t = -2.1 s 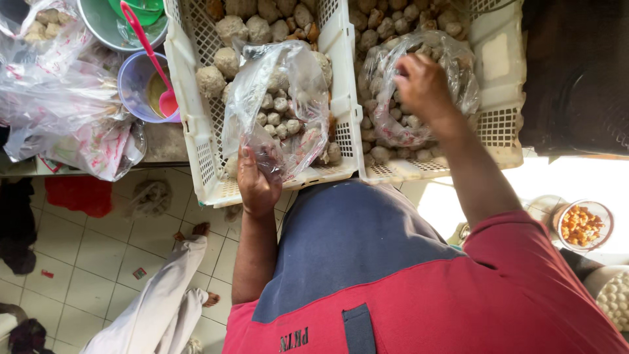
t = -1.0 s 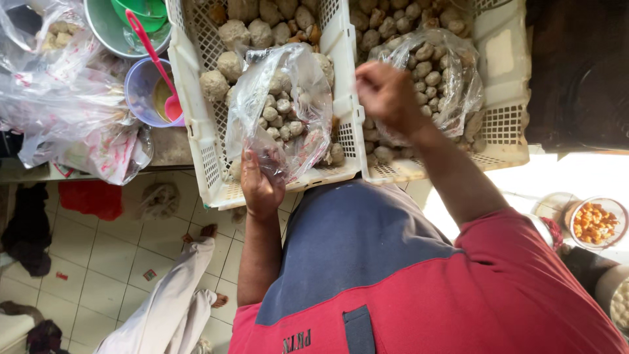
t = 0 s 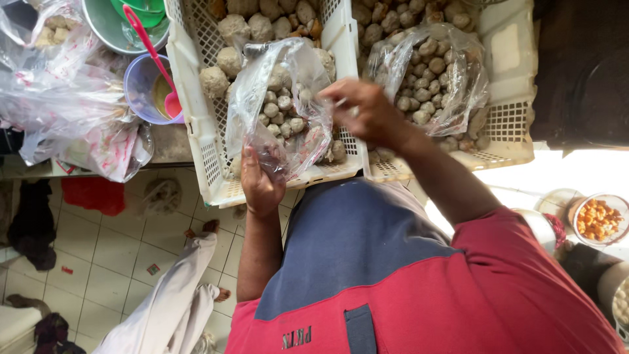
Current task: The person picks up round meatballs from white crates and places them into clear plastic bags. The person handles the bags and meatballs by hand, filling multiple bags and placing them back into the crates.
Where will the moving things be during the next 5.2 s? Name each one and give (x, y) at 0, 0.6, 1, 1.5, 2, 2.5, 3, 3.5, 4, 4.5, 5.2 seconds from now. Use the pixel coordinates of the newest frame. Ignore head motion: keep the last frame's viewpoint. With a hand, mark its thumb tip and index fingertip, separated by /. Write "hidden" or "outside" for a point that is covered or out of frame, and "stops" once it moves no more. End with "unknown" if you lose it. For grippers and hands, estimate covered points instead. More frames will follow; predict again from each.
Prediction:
left hand: (268, 161)/(254, 141) (256, 147)/(264, 128) (249, 147)/(258, 131) (247, 148)/(260, 132) (243, 144)/(257, 128) (267, 154)/(258, 136) (256, 151)/(260, 132) (248, 153)/(261, 137) (236, 154)/(245, 137) (249, 147)/(256, 128) (260, 151)/(270, 137)
right hand: (333, 108)/(326, 99) (421, 83)/(417, 78) (306, 144)/(297, 116) (413, 107)/(400, 101) (303, 139)/(288, 116) (418, 98)/(415, 94) (314, 142)/(305, 136) (401, 72)/(401, 61) (405, 99)/(406, 95) (351, 91)/(347, 79) (345, 123)/(339, 106)

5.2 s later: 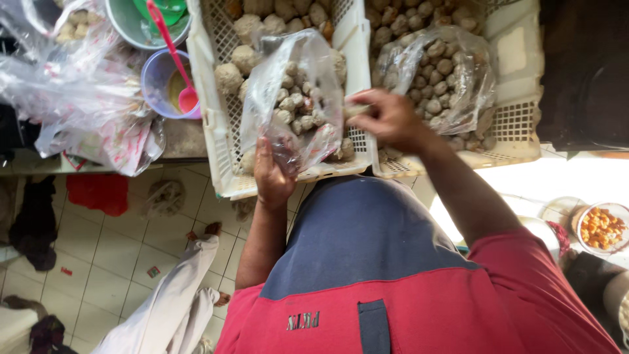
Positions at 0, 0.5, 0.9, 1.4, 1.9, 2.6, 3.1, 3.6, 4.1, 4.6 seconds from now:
left hand: (271, 146)/(281, 133) (253, 147)/(266, 136) (255, 145)/(264, 132) (251, 148)/(262, 135) (256, 144)/(270, 132) (254, 150)/(269, 137) (259, 141)/(269, 123) (256, 144)/(272, 138) (256, 143)/(268, 133) (262, 148)/(273, 137)
right hand: (355, 120)/(349, 104) (432, 66)/(429, 55) (424, 85)/(428, 77) (411, 73)/(412, 63) (420, 90)/(425, 79) (435, 101)/(439, 89) (418, 103)/(419, 98) (387, 64)/(385, 50) (428, 109)/(422, 102) (322, 135)/(312, 116)

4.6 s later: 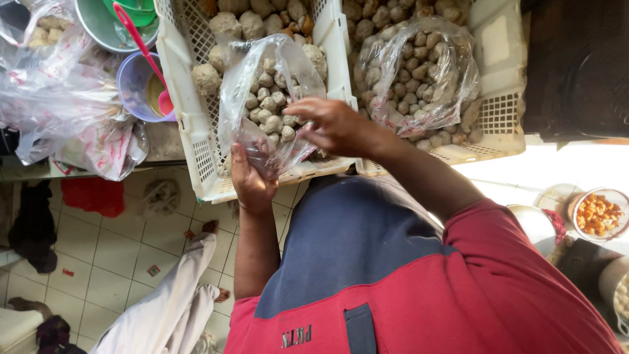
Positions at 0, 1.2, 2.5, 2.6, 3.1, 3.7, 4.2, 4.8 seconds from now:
right hand: (303, 134)/(292, 115) (333, 104)/(330, 99) (317, 102)/(316, 95) (368, 60)/(370, 66) (407, 87)/(398, 75) (378, 61)/(382, 56) (413, 77)/(404, 76) (377, 49)/(380, 47)

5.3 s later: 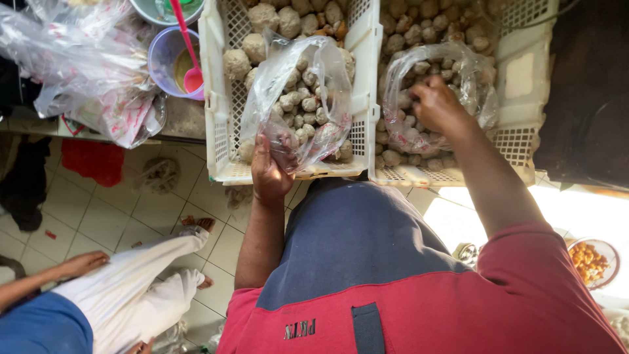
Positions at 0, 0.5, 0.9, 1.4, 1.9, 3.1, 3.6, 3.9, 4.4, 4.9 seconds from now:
right hand: (419, 109)/(414, 95) (384, 135)/(376, 125) (411, 73)/(411, 75) (417, 106)/(416, 99) (396, 87)/(396, 89) (360, 97)/(350, 77) (417, 106)/(408, 100) (398, 102)/(395, 96) (429, 92)/(418, 85) (347, 117)/(334, 104)

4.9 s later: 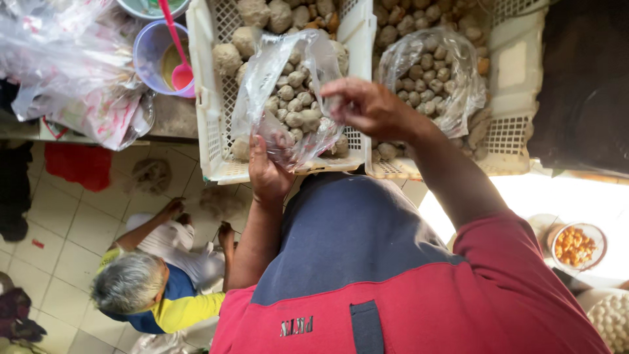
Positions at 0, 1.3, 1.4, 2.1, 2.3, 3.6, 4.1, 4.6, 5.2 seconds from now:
right hand: (342, 110)/(329, 98) (340, 124)/(341, 99) (341, 105)/(346, 92) (424, 92)/(435, 73) (415, 96)/(421, 90) (345, 135)/(339, 122) (421, 115)/(418, 106) (372, 126)/(371, 123) (409, 106)/(403, 92)

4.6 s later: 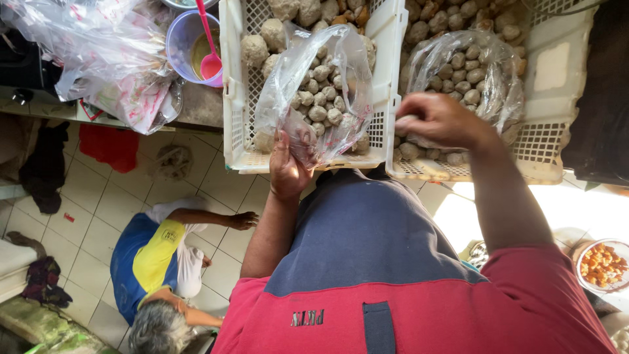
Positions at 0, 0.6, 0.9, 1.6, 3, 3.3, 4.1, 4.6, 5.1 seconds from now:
clear plastic bag of meatballs: (314, 96) (316, 97) (314, 95) (311, 93) (308, 79) (320, 78) (313, 84) (315, 87) (308, 87)
left hand: (279, 133)/(291, 116) (277, 135)/(286, 110) (280, 130)/(296, 118) (281, 127)/(291, 111) (300, 120)/(295, 86) (298, 115)/(318, 79) (292, 132)/(293, 103) (288, 134)/(281, 105) (285, 131)/(271, 97)
right hand: (399, 125)/(398, 122) (438, 106)/(432, 91) (441, 111)/(435, 112) (349, 140)/(340, 126) (329, 110)/(322, 93) (433, 86)/(439, 83) (392, 105)/(388, 95) (430, 117)/(426, 104) (369, 127)/(366, 114)

